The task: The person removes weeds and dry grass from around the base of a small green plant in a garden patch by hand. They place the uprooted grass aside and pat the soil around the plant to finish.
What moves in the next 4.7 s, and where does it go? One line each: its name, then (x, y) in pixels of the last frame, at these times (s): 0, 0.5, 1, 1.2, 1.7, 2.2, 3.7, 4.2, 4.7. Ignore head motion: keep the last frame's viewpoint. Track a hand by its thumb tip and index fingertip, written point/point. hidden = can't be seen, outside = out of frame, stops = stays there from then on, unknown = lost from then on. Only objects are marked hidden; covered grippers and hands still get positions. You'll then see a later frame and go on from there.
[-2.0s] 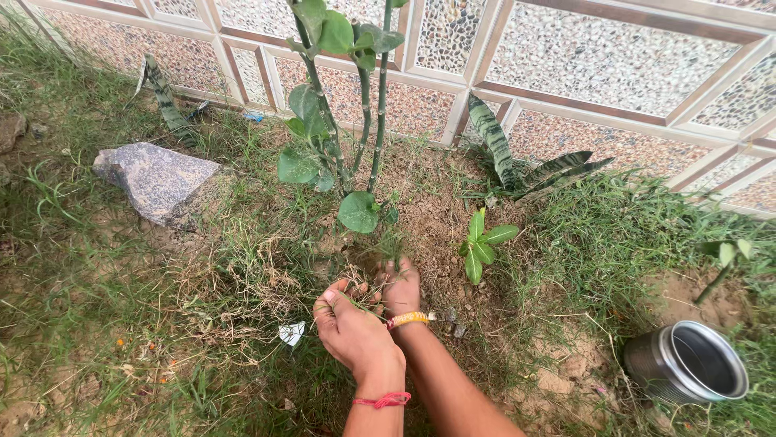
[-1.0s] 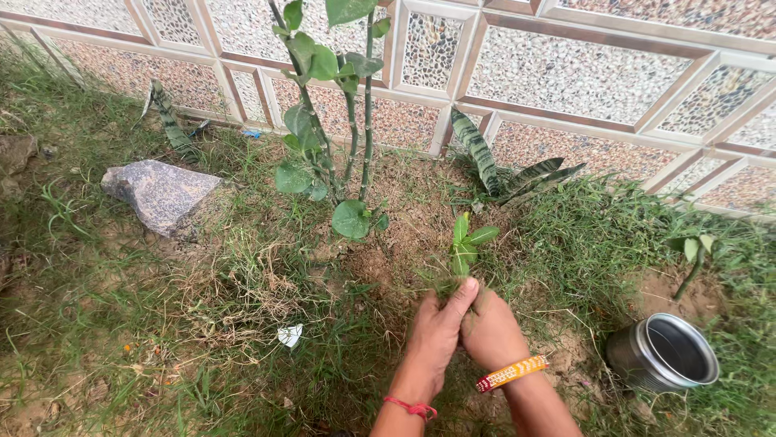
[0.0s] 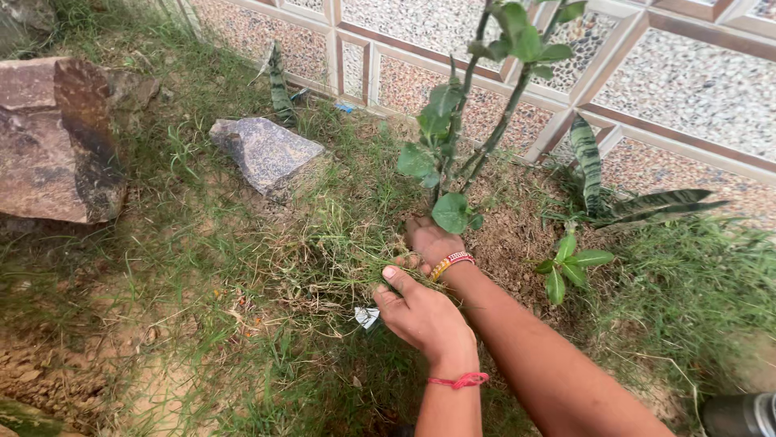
handful of green grass and weeds: (373, 263) (372, 261) (415, 268) (408, 271) (428, 275) stops
left hand: (387, 267)/(407, 262) (391, 263)/(412, 267) (432, 261)/(433, 265) (414, 270)/(427, 273) (416, 265)/(430, 270) (418, 268)/(431, 270) (427, 263)/(440, 262) (424, 262)/(439, 261) (419, 265)/(433, 266)
right hand: (410, 240)/(412, 229) (415, 252)/(421, 243) (451, 292)/(439, 270) (484, 254)/(480, 237) (456, 232)/(462, 219) (482, 217)/(477, 221) (478, 135)/(466, 136) (568, 179)/(561, 186) (460, 234)/(472, 227)

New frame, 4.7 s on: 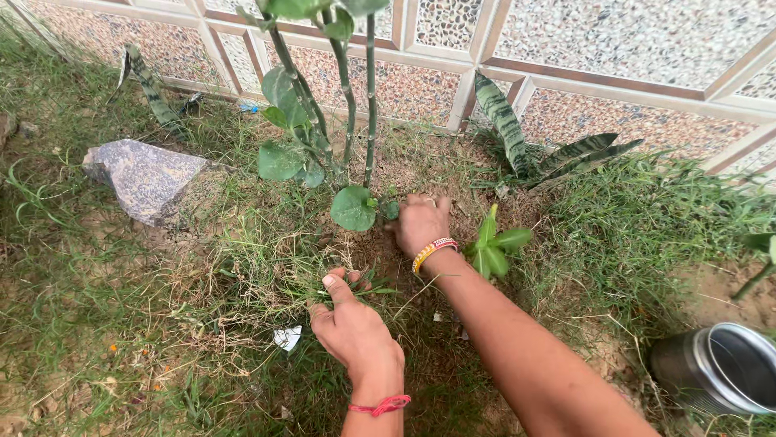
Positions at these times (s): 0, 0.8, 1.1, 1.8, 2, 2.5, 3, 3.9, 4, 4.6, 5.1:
handful of green grass and weeds: (341, 283) (342, 281) (344, 280) (325, 282) (322, 278) (321, 278) (355, 267) hidden hidden hidden hidden
tangled pile of dry grass: (240, 297) (240, 297) (240, 297) (240, 297) (240, 297) (240, 297) (240, 297) (216, 292) (207, 289) (151, 333) (162, 339)
left hand: (327, 277)/(346, 273) (335, 275)/(354, 269) (334, 275)/(352, 269) (317, 276)/(334, 270) (314, 275)/(335, 269) (314, 274)/(332, 270) (390, 260)/(352, 276) (290, 275)/(274, 252) (261, 285)/(260, 268) (196, 305)/(170, 301) (225, 268)/(159, 234)
right hand: (389, 227)/(401, 217) (377, 185)/(374, 192) (451, 192)/(450, 202) (357, 233)/(378, 219) (365, 228)/(371, 214) (386, 242)/(383, 229) (416, 249)/(376, 259) (336, 288)/(361, 249) (302, 301)/(329, 255) (197, 384)/(208, 326) (393, 267)/(391, 243)

